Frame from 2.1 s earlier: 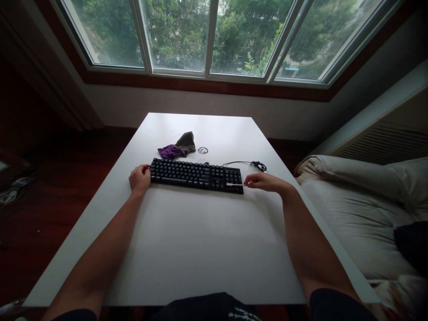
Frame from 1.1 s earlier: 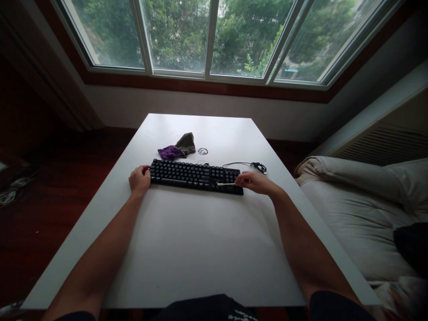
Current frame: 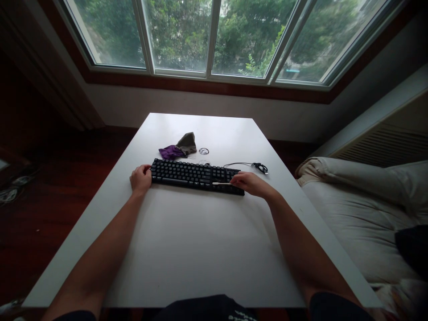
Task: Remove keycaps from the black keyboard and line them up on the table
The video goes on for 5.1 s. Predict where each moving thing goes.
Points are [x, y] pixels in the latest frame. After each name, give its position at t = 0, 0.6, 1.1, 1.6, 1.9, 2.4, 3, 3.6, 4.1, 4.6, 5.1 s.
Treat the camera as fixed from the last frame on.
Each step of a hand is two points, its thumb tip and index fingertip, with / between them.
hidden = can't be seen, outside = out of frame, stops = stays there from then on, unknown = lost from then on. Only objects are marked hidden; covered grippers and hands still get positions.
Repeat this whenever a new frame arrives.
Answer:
thin pale cleaning brush: [226, 184] [217, 183] [213, 182] [192, 180] [198, 181] [189, 178] [177, 178] [189, 180] [158, 177] [168, 178] [195, 180]
left hand: [148, 171]/[151, 167] [148, 171]/[151, 167] [147, 171]/[150, 167] [147, 170]/[151, 167] [147, 170]/[150, 167] [147, 170]/[150, 167] [147, 170]/[150, 167] [145, 169]/[150, 168] [138, 163]/[148, 167] stops
right hand: [235, 184]/[232, 186] [224, 184]/[222, 185] [219, 182]/[218, 184] [198, 180]/[198, 182] [204, 181]/[204, 183] [196, 180]/[191, 178] [184, 179]/[178, 179] [197, 181]/[192, 181] [164, 178]/[159, 177] [175, 178]/[170, 178] [203, 181]/[198, 181]

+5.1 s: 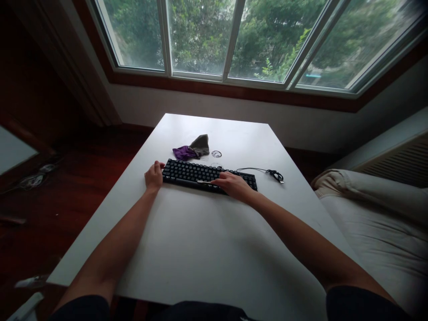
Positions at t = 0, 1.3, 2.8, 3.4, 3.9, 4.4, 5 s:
thin pale cleaning brush: [209, 183] [245, 190] [268, 202] [264, 202] [245, 196] [249, 197] [240, 199]
left hand: [156, 162]/[165, 166] [160, 164]/[166, 167] [164, 168]/[166, 165] [166, 166]/[168, 163] [208, 166]/[207, 163] [219, 165]/[212, 170] [223, 167]/[214, 173]
right hand: [218, 184]/[212, 184] [255, 192]/[246, 192] [276, 206]/[269, 203] [274, 203]/[270, 203] [254, 197]/[251, 199] [259, 199]/[257, 201] [248, 201]/[247, 205]

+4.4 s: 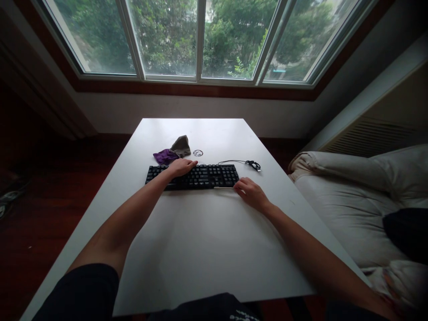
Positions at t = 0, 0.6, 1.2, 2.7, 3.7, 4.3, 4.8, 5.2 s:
thin pale cleaning brush: [229, 188] [220, 191] [209, 192] [205, 196] [184, 196] [173, 195] [162, 195] [203, 171]
left hand: [198, 162]/[193, 169] [202, 164]/[195, 172] [201, 164]/[194, 172] [201, 167]/[195, 174] [173, 166]/[170, 170] [171, 166]/[167, 172] [166, 162]/[166, 169] [149, 171]/[152, 167]
right hand: [237, 189]/[236, 191] [227, 192]/[227, 196] [216, 192]/[216, 196] [211, 196]/[211, 198] [191, 198]/[189, 198] [179, 197]/[177, 196] [170, 197]/[167, 197] [208, 172]/[207, 174]

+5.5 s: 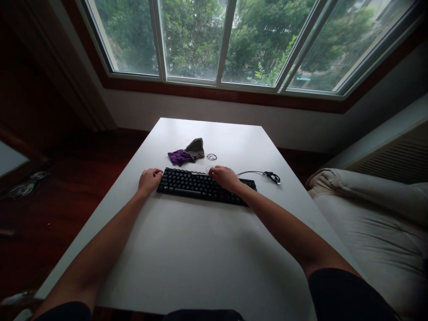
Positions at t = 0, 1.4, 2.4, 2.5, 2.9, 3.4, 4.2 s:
thin pale cleaning brush: [205, 175] [194, 175] [228, 180] [229, 180] [241, 181] [254, 183] [275, 184]
right hand: [211, 174]/[210, 176] [200, 175]/[199, 176] [232, 179]/[231, 181] [233, 179]/[232, 181] [244, 180]/[242, 182] [258, 182]/[257, 184] [279, 185]/[279, 186]

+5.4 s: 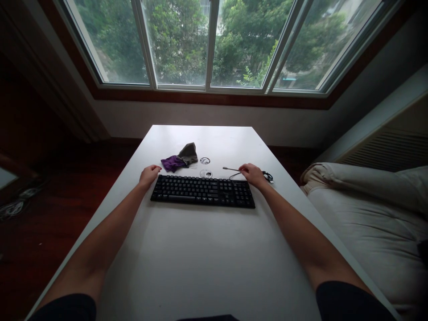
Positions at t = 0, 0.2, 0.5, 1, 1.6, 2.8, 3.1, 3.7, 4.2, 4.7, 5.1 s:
purple cloth: [173, 163] [173, 163] [173, 161] [170, 165] [186, 171] [194, 172] [194, 174] [192, 179] [183, 179] [156, 182] [152, 193]
left hand: [161, 170]/[162, 170] [170, 166]/[172, 166] [175, 168]/[175, 161] [169, 165]/[169, 164] [179, 165]/[181, 157] [196, 175]/[197, 172] [192, 175]/[192, 171] [190, 171]/[187, 168] [154, 175]/[154, 173] [160, 202]/[157, 177] [159, 201]/[156, 178]
right hand: [242, 171]/[240, 171] [236, 168]/[234, 168] [236, 165]/[234, 167] [216, 167]/[214, 166] [196, 171]/[195, 170] [197, 177]/[193, 170] [197, 177]/[196, 168] [194, 183]/[192, 179] [185, 177]/[182, 176] [157, 177]/[153, 177] [158, 197]/[152, 198]

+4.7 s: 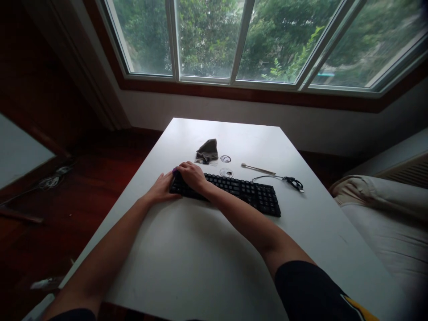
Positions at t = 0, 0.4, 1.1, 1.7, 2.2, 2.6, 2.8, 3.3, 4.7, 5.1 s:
purple cloth: [178, 176] [175, 186] [180, 177] [220, 184] [192, 172] [195, 173] [196, 170] [192, 174] [247, 184] [216, 181]
right hand: [180, 171]/[176, 170] [181, 191]/[174, 191] [186, 178]/[175, 179] [227, 181]/[213, 182] [194, 168]/[184, 169] [195, 175]/[194, 174] [195, 174]/[192, 170] [193, 175]/[189, 175] [248, 180]/[244, 178] [217, 181]/[213, 180]

